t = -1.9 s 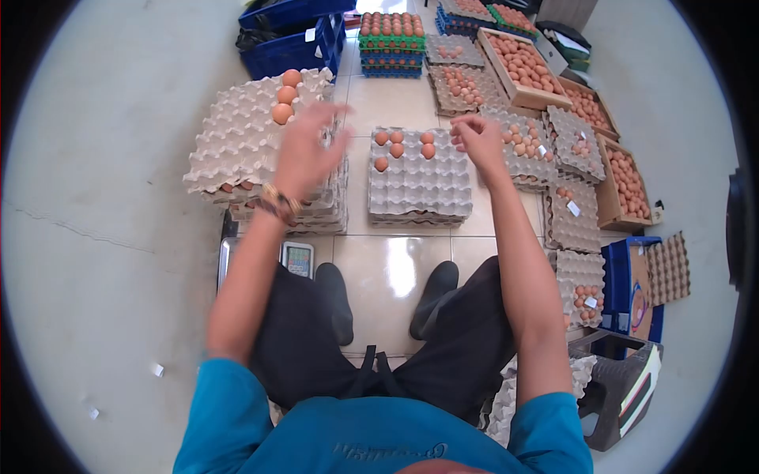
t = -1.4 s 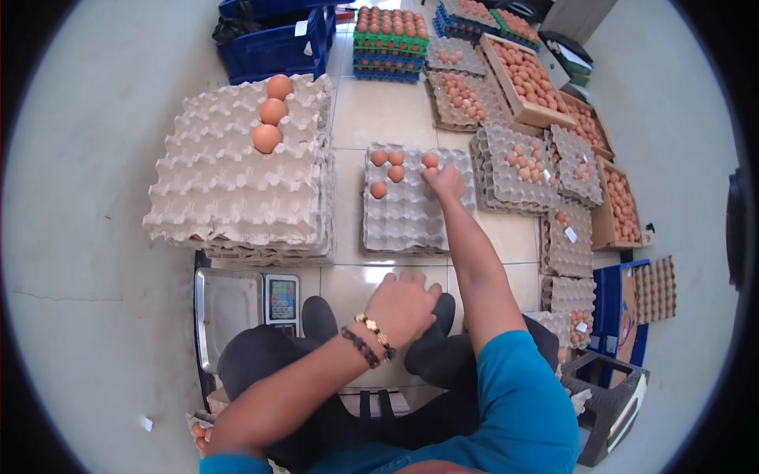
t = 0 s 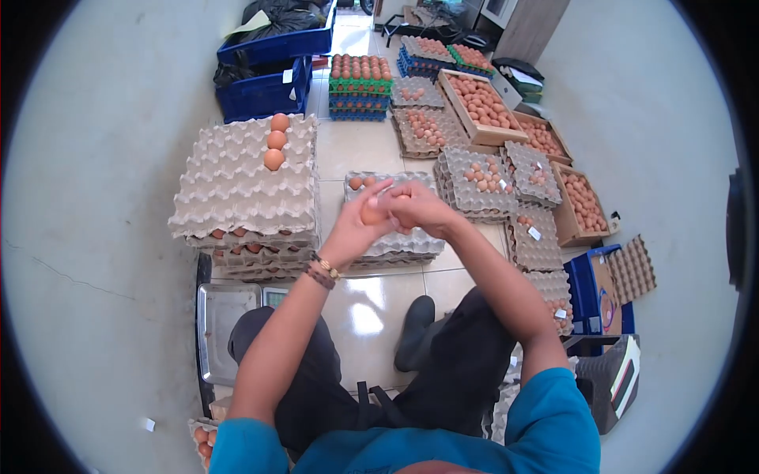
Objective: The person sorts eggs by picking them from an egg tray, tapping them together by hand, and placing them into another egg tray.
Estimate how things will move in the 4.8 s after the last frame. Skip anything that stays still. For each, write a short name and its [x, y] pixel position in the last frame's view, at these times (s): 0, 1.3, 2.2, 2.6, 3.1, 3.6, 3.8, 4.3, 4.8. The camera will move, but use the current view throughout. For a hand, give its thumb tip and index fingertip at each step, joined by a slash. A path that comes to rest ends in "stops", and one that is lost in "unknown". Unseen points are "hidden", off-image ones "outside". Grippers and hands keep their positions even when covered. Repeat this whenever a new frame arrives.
brown egg: [372, 213] [264, 167] [270, 177] stops
brown egg: [404, 222] [418, 201] [375, 207] [260, 172] [247, 177] stops
brown egg: [356, 208] [356, 208] [356, 208] [356, 208] [356, 208] [356, 208] [356, 208] [369, 194] [374, 161]
brown egg: [371, 194] [371, 194] [371, 194] [371, 194] [371, 194] [369, 193] [361, 201] [374, 189] [393, 172]
left hand: [398, 222]/[395, 186] [281, 167]/[267, 152] [386, 222]/[381, 192] [267, 181]/[256, 155] [246, 182]/[241, 164] [250, 170]/[241, 149] [264, 164]/[255, 140] [265, 159]/[258, 139] [337, 188]/[331, 155]
right hand: [379, 202]/[378, 213] [436, 184]/[405, 179] [411, 177]/[372, 184] [443, 165]/[406, 177] [432, 167]/[406, 179] [363, 216]/[363, 209] [359, 211]/[358, 205] [372, 194]/[382, 193] [374, 155]/[374, 163]

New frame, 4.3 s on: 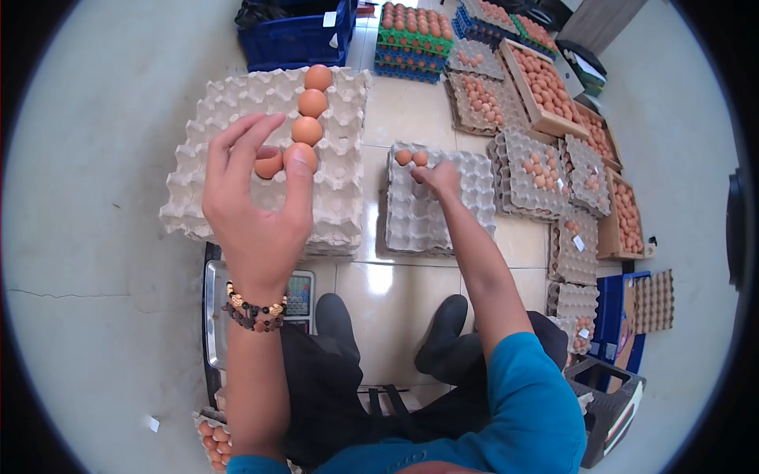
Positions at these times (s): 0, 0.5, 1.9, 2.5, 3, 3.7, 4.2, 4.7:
brown egg: [420, 174] [449, 151] [288, 324] [274, 128] stops
brown egg: [431, 177] [469, 171] [442, 365] [491, 281] [386, 399] [215, 473] outside hidden
left hand: [294, 152]/[281, 116] [410, 207]/[408, 154] [254, 310]/[282, 311] [281, 133]/[265, 113] [380, 368]/[403, 331] [216, 468]/[206, 463] outside/[214, 473] [192, 444]/[174, 437]
right hand: [424, 176]/[435, 176] [454, 145]/[447, 154] [425, 376]/[432, 330] [471, 295]/[478, 244] [378, 403]/[379, 373] [447, 310]/[444, 288] [420, 301]/[419, 280] [474, 177]/[473, 175]

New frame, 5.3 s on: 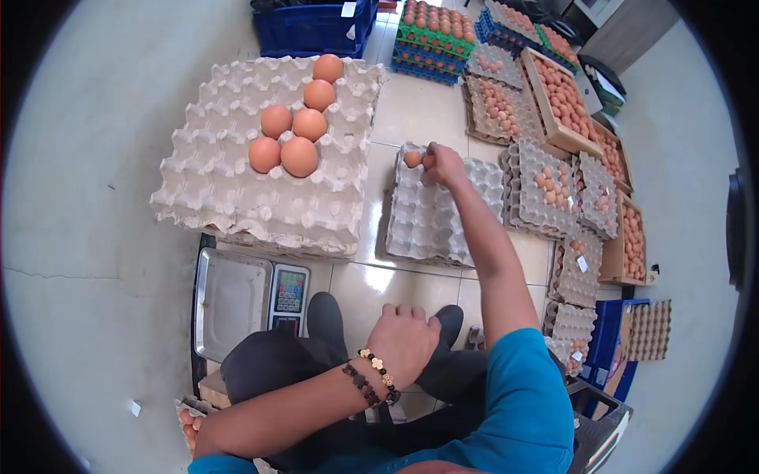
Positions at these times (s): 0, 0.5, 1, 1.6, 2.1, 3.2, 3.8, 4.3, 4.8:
brown egg: [413, 159] [410, 158] [456, 244] [378, 388] [364, 412] outside [240, 456] [227, 460] [232, 460]
brown egg: [428, 161] [446, 183] [482, 233] [404, 384] [392, 390] [221, 465] [228, 444] stops
left hand: [421, 350]/[419, 329] [422, 334]/[418, 310] [453, 225]/[447, 236] [345, 342]/[414, 348] [327, 383]/[409, 354] [244, 467]/[216, 460] [247, 452]/[225, 439] [231, 453]/[222, 450] [236, 452]/[223, 446]
right hand: [430, 165]/[430, 153] [414, 165]/[414, 154] [465, 250]/[449, 241] [390, 424]/[379, 374] [458, 391]/[440, 360] [397, 469]/[383, 458] [389, 434]/[378, 420] [390, 429]/[377, 413] [403, 437]/[386, 411]

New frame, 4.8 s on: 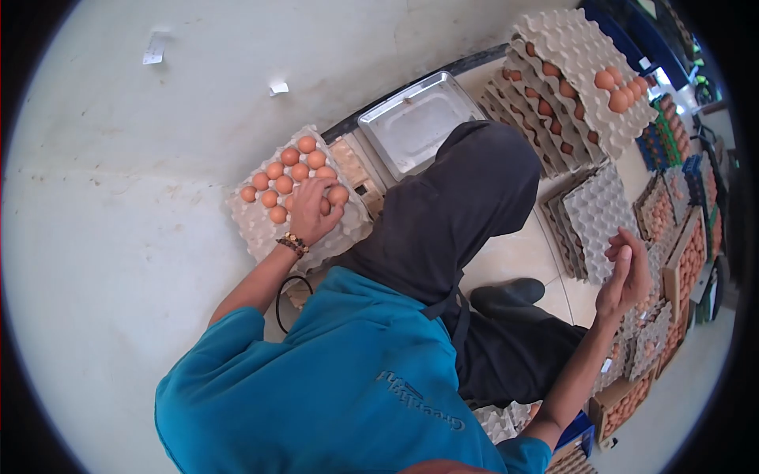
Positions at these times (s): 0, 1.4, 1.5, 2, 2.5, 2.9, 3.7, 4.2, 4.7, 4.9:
gray cardboard egg tray: [600, 219] [623, 217] [645, 223] [585, 434] [459, 443] [506, 460] stops
brown egg: hidden [594, 271] [594, 271] [594, 271] [594, 271] [594, 271] [592, 265] [602, 256] [606, 255] [625, 244]
brown egg: hidden [595, 247] [595, 247] [595, 247] [595, 247] [595, 247] [595, 247] [596, 245] [599, 245] [617, 232]
left hand: [336, 202]/[337, 186] [337, 179]/[331, 157] [334, 165]/[328, 144] [429, 153]/[407, 113] [559, 117]/[559, 88] [664, 241]/[682, 237] [612, 209]/[619, 203] [612, 213]/[619, 205] [613, 213]/[620, 204] [636, 223]/[637, 212]
right hand: [626, 246]/[621, 227] [634, 259]/[632, 271] [655, 275]/[652, 288] outside outside outside/[587, 473] [592, 262]/[597, 270] [600, 249]/[598, 251] [600, 247]/[605, 243] [622, 240]/[618, 230]

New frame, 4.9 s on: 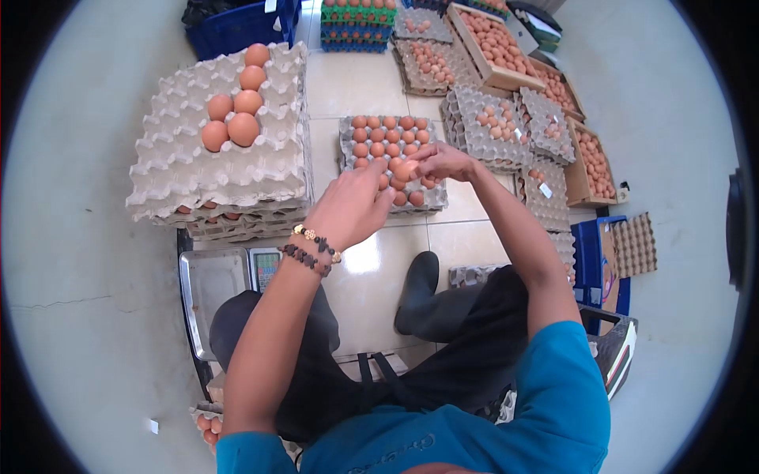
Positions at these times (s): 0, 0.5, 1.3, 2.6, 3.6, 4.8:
brown egg: [425, 167] [429, 178] [388, 186] [241, 163] stops
brown egg: [406, 171] [369, 196] [351, 198] [209, 154] [209, 167] [209, 167]
brown egg: [398, 182] [398, 182] [398, 182] [398, 182] [398, 181] [414, 150]
brown egg: [364, 182] [364, 182] [364, 182] [364, 182] [364, 182] [388, 164]
left hand: [392, 192]/[383, 170] [364, 138]/[406, 168] [400, 200]/[399, 177] [221, 151]/[206, 137] [225, 112]/[191, 91] [407, 202]/[390, 120]
right hand: [417, 173]/[405, 167] [423, 164]/[400, 154] [391, 220]/[395, 168] [485, 100]/[463, 106] [398, 178]/[404, 178] [392, 186]/[386, 170]

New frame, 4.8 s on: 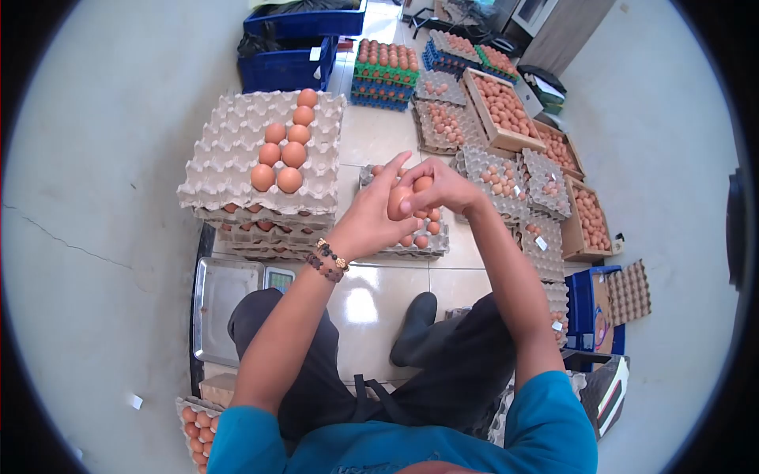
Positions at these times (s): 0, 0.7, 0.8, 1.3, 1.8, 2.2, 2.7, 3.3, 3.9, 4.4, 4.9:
brown egg: [423, 186] [413, 201] [414, 199] [368, 178] [280, 101] [280, 114] stops
brown egg: [401, 203] [371, 199] [370, 201] [326, 181] [306, 142] [294, 120] [283, 98] stops
brown egg: [436, 228] [436, 228] [436, 228] [436, 228] [436, 228] [436, 228] [436, 228] [436, 228] [441, 206] [437, 201] [429, 191]
left hand: [416, 217]/[408, 160] [400, 209]/[416, 178] [411, 207]/[418, 185] [369, 175]/[370, 162] [288, 108]/[278, 95] [271, 85]/[256, 87] [288, 96]/[286, 89] [389, 297]/[382, 277] [403, 284]/[398, 267] [407, 278]/[402, 263] [411, 163]/[431, 181]
right hand: [405, 209]/[401, 199] [414, 221]/[406, 189] [413, 217]/[412, 186] [406, 214]/[415, 167] [435, 177]/[436, 161] [441, 174]/[439, 168] [453, 158]/[447, 160] [441, 228]/[447, 222] [445, 197]/[440, 200] [402, 207]/[411, 207] [412, 212]/[416, 210]

